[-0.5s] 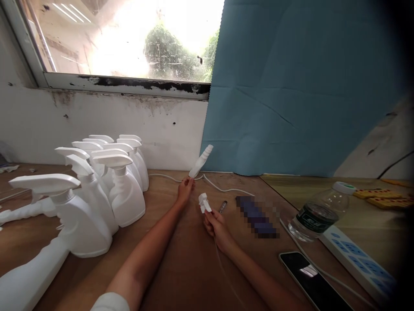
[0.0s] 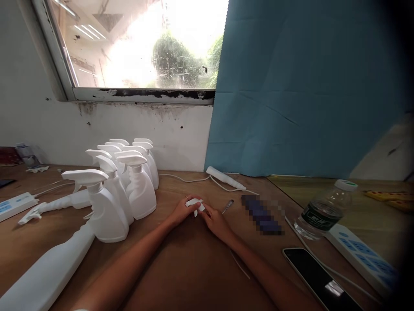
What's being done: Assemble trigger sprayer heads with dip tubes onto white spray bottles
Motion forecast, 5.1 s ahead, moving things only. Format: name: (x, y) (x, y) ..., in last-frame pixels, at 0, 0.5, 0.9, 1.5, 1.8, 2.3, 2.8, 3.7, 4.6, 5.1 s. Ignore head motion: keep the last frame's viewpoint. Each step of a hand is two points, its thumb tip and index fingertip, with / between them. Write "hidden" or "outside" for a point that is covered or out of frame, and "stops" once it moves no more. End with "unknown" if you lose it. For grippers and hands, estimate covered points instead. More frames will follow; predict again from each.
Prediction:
white trigger sprayer head: (195, 206) (193, 200) (188, 203) (193, 208) (193, 209) (194, 211) (192, 215) (193, 211) (205, 208) (203, 208)
small screwdriver: (228, 206) (221, 214) (225, 210) (210, 203) (218, 212) (215, 220) (217, 215) (216, 229) (227, 212) (160, 204)
thin translucent dip tube: (240, 265) (246, 257) (251, 251) (259, 240) stops
left hand: (200, 203)/(201, 200) (195, 200)/(190, 192) (189, 192)/(191, 194) (198, 196)/(196, 201) (197, 197)/(196, 202) (196, 200)/(195, 205) (199, 204)/(197, 209) (197, 197)/(197, 206) (204, 212)/(204, 199) unknown
right hand: (200, 211)/(197, 209) (221, 202)/(221, 197) (224, 206)/(226, 205) (209, 207)/(207, 204) (206, 210)/(209, 210) (204, 215)/(202, 214) (204, 214)/(205, 216) (205, 221)/(198, 219) (217, 205)/(214, 205) (150, 197)/(152, 187)

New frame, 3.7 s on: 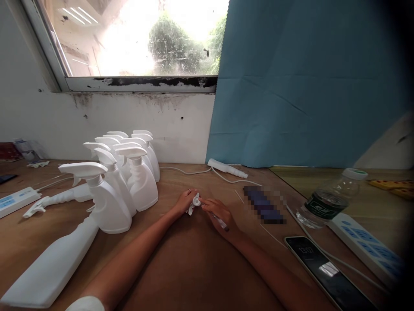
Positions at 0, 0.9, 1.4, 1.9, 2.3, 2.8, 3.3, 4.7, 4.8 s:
white trigger sprayer head: (195, 202) (209, 200) (207, 200) stops
white plastic bottle: (143, 187) (143, 187) (143, 187) (176, 177) (206, 179) (211, 185) (205, 183) (182, 170) (182, 171)
white trigger sprayer head: (133, 154) (133, 154) (133, 154) (193, 136) (247, 180) (252, 181) (244, 179) (279, 185) (268, 184)
small screwdriver: (218, 220) (229, 203) (162, 196) (199, 179) hidden hidden hidden hidden (266, 194)
left hand: (199, 189)/(198, 198) (206, 203)/(205, 191) unknown
right hand: (207, 212)/(200, 210) (219, 197)/(216, 196) (151, 189)/(153, 180) (183, 168)/(191, 168) (226, 182)/(226, 183) (241, 179)/(241, 187) (234, 180)/(237, 181) (266, 181)/(268, 181) (258, 180)/(262, 181)

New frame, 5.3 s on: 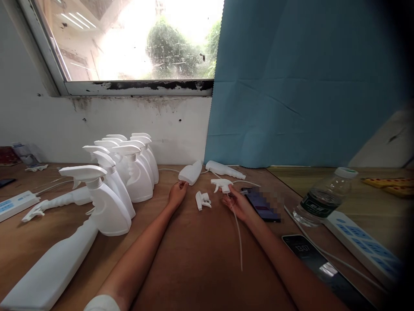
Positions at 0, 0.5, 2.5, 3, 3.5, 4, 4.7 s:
white trigger sprayer head: (222, 185) (215, 191) (194, 198) (193, 200) (194, 198) (194, 196) (196, 202)
small screwdriver: hidden hidden (217, 212) (222, 208) (218, 216) (231, 204) (231, 201)
thin translucent dip tube: (239, 235) hidden (256, 222) stops
left hand: (187, 183)/(188, 185) (201, 199)/(203, 197) (198, 190)/(193, 198) (196, 190)/(194, 203) (197, 187)/(195, 198) (198, 190)/(196, 195) (201, 197)/(196, 203)
right hand: (228, 185)/(227, 187) (220, 193)/(220, 191) (205, 203)/(206, 207) (206, 201)/(208, 206) (206, 207)/(199, 199) (221, 192)/(209, 200) (222, 192)/(221, 212)

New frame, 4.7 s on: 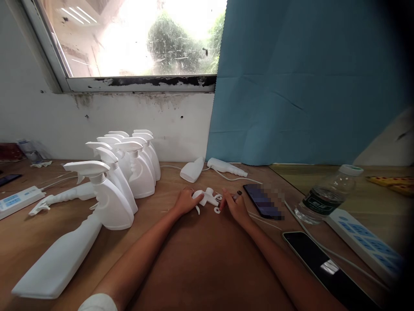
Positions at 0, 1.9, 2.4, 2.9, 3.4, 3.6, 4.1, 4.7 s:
white plastic bottle: (114, 205) (114, 205) (114, 205) (114, 207) (210, 179) (211, 179) (213, 182) (214, 185)
white trigger sprayer head: (89, 169) (89, 169) (89, 169) (91, 172) (241, 152) (248, 165) (256, 177) (260, 180)
small screwdriver: (233, 198) (233, 200) (193, 182) (118, 204) (177, 201) (197, 199) (243, 196) hidden
left hand: (203, 194)/(197, 199) (202, 195)/(203, 190) (200, 189)/(199, 187) (194, 185)/(194, 185) (186, 178)/(196, 183) (193, 181)/(195, 179) (201, 193)/(196, 181) (202, 196)/(196, 184)
right hand: (224, 189)/(222, 208) (238, 205)/(240, 206) (186, 184)/(186, 182) (108, 210)/(125, 203) (223, 176)/(229, 185) (224, 182)/(231, 189) (243, 178)/(244, 183) (245, 175)/(250, 188)

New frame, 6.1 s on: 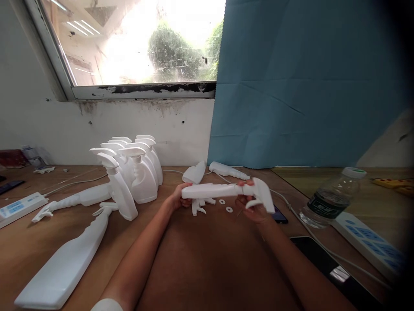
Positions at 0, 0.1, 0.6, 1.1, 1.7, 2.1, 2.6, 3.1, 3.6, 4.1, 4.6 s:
white plastic bottle: (208, 191) (207, 187) (184, 173) stops
white trigger sprayer head: (260, 194) (280, 197) (305, 181) (245, 181) (250, 179) (246, 179) (248, 180) (250, 181) (244, 179) (243, 176) (205, 195)
small screwdriver: hidden (250, 210) (259, 194) (242, 203) (247, 200) (254, 214) (253, 211) (252, 208) (250, 211) (244, 204) (219, 207)
thin translucent dip tube: hidden (246, 185) (256, 195) (234, 228) (231, 217) (250, 232) (248, 232) (247, 231) (235, 223) (238, 226) (242, 243)
left hand: (191, 184)/(190, 193) (189, 184)/(189, 193) (171, 176)/(171, 177) (177, 177)/(169, 175) (178, 179)/(169, 176) (179, 184)/(174, 176) (197, 193)/(199, 190) (198, 193)/(200, 191) (209, 207)/(211, 198) (206, 200)/(208, 195) (203, 195)/(208, 192)
right hand: (247, 192)/(250, 187) (257, 191)/(263, 185) (299, 180)/(294, 182) (243, 184)/(238, 187) (247, 184)/(247, 185) (244, 182)/(253, 192) unknown

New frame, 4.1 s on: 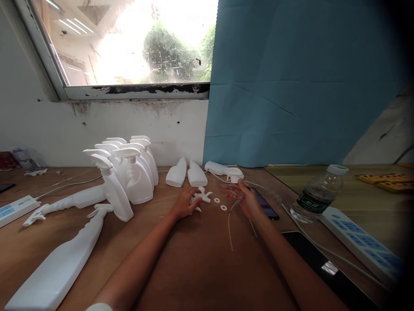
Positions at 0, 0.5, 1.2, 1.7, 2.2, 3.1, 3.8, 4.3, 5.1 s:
white trigger sprayer head: (235, 175) (199, 193) (187, 191) (188, 193) (189, 194) (189, 193) (190, 196) (189, 199) (183, 190)
small screwdriver: (237, 201) (214, 206) (225, 196) (214, 207) (211, 211) (207, 213) (218, 205) (206, 222) (236, 198)
thin translucent dip tube: (229, 222) (232, 238) stops
left hand: (201, 199)/(202, 194) (197, 194)/(202, 191) (184, 181)/(190, 188) (189, 182)/(190, 191) (192, 185)/(190, 191) (190, 184)/(190, 191) (192, 186)/(192, 196) (193, 186)/(195, 196) (184, 183)/(185, 189)
right hand: (237, 181)/(234, 181) (208, 202)/(202, 192) (222, 189)/(214, 193) (206, 203)/(203, 203) (204, 205)/(201, 207) (202, 207)/(198, 208) (209, 198)/(204, 204) (197, 215)/(189, 206) (226, 189)/(219, 195)

